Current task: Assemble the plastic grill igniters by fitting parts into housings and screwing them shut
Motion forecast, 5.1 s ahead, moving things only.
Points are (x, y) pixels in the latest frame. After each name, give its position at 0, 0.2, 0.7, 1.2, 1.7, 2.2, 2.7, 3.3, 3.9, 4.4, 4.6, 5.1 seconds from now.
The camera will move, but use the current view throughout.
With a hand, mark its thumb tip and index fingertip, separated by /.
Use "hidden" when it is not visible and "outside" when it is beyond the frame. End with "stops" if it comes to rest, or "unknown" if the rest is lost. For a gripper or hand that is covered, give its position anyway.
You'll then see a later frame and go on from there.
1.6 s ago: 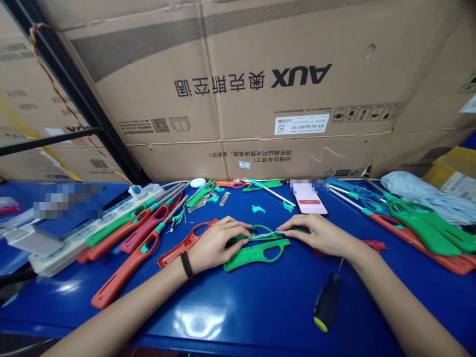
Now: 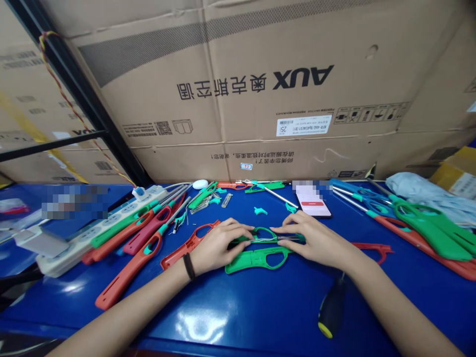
metal nozzle tube with teal collar: (299, 238) (330, 238) (323, 239) stops
small clear fuel cartridge: (227, 200) (227, 200) (227, 200) (227, 200) (227, 200) (225, 212) (234, 213) (241, 227) stops
left hand: (249, 243)/(257, 243) (250, 245)/(258, 242) (246, 233)/(251, 232) (214, 206)/(214, 209) (226, 212)/(231, 206) (227, 217)/(223, 212) (229, 216)/(231, 212) (234, 229)/(242, 224) stops
right hand: (279, 243)/(270, 232) (272, 241)/(269, 241) (263, 242)/(260, 238) (256, 240)/(258, 242) (255, 242)/(257, 242) (257, 238)/(261, 239) (257, 235)/(261, 239) (259, 231)/(255, 231) (257, 231)/(257, 237) stops

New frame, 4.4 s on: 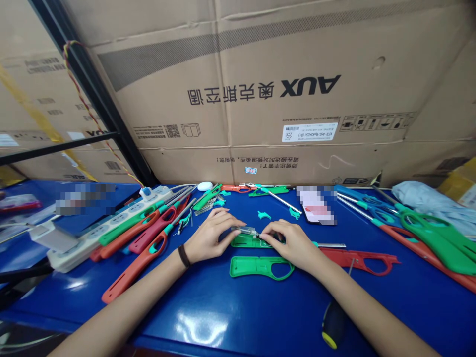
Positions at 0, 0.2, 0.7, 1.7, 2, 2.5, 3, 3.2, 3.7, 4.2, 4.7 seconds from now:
small clear fuel cartridge: (246, 231) (247, 232) (247, 232) (248, 234) (249, 235) (249, 234) (245, 239) (245, 239) (243, 242) (243, 243) (250, 240)
left hand: (240, 233)/(248, 227) (239, 233)/(248, 229) (240, 234)/(249, 229) (241, 235)/(250, 230) (242, 235)/(251, 231) (240, 234)/(250, 229) (243, 242)/(247, 236) (243, 244)/(246, 240) (242, 249)/(249, 242) (240, 250)/(251, 243) (251, 264)/(255, 259)
right hand: (262, 235)/(261, 241) (262, 236)/(261, 242) (262, 236)/(261, 242) (263, 236)/(261, 241) (263, 237)/(261, 242) (261, 236)/(260, 240) (263, 231)/(259, 235) (263, 232)/(259, 237) (262, 234)/(259, 238) (265, 229)/(261, 233) (280, 212)/(280, 215)

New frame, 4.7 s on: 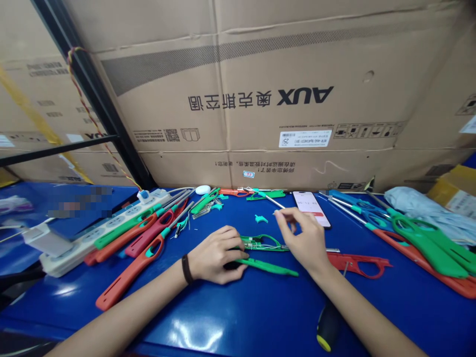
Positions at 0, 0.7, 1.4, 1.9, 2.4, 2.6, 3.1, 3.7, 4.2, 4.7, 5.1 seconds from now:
green igniter housing cover: (264, 266) (239, 217) stops
small teal plastic trigger: (260, 219) (260, 219) (258, 214) (262, 227) (264, 236) (267, 232) (269, 236) (259, 231) (266, 228) (268, 236) (267, 239)
left hand: (248, 267)/(252, 262) (233, 217)/(230, 223) (260, 222)/(261, 209) (262, 233)/(261, 223) (267, 246)/(265, 232) (266, 252)/(264, 233) (265, 251)/(263, 242) (257, 227)/(257, 220) (265, 238)/(257, 231) (264, 251)/(261, 246) (265, 250)/(262, 248)
right hand: (276, 216)/(277, 219) (273, 227)/(267, 221) (270, 228)/(264, 218) (271, 230)/(260, 221) (273, 231)/(266, 233) (279, 228)/(271, 231) (279, 231)/(274, 235) (266, 241)/(261, 229) (273, 233)/(271, 234) (278, 238)/(275, 240) (276, 240)/(275, 243)

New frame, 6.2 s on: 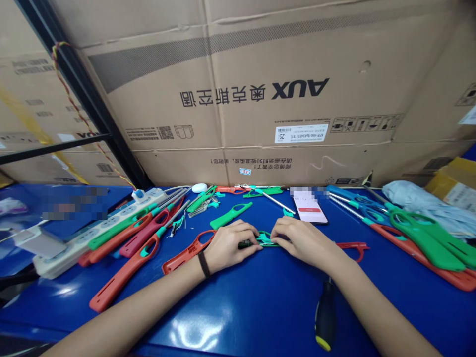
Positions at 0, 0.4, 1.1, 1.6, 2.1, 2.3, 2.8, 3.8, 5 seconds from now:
left hand: (262, 248)/(258, 249) (262, 248)/(258, 248) (260, 248)/(258, 248) (259, 248)/(257, 248) (256, 250)/(257, 250) (255, 254)/(260, 250) (265, 273)/(273, 241) (252, 253)/(257, 256) (251, 255)/(254, 248)
right hand: (275, 238)/(272, 243) (271, 238)/(269, 242) (271, 238)/(269, 244) (270, 241)/(268, 246) (270, 249)/(263, 248) (274, 245)/(268, 251) (280, 222)/(270, 225) (279, 251)/(275, 255) (268, 245)/(267, 250)

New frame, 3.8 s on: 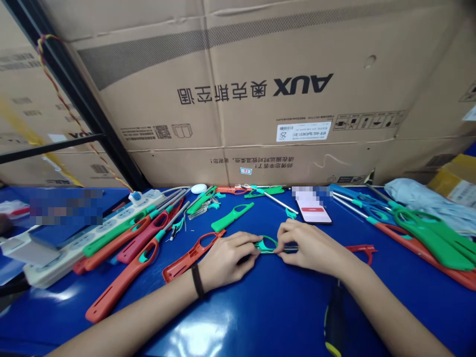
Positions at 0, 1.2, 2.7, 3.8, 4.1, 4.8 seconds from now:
green igniter housing base: (264, 247) (260, 251) stops
green igniter housing cover: (232, 215) (232, 215) (235, 218) (258, 242) stops
left hand: (256, 256)/(261, 259) (256, 259)/(258, 251) (232, 227)/(232, 213) (247, 253)/(253, 230) (248, 253)/(253, 230) (249, 257)/(253, 236)
right hand: (284, 254)/(280, 257) (272, 248)/(272, 253) (268, 250)/(272, 251) (279, 216)/(282, 223) (278, 217)/(282, 225) (270, 248)/(265, 243)

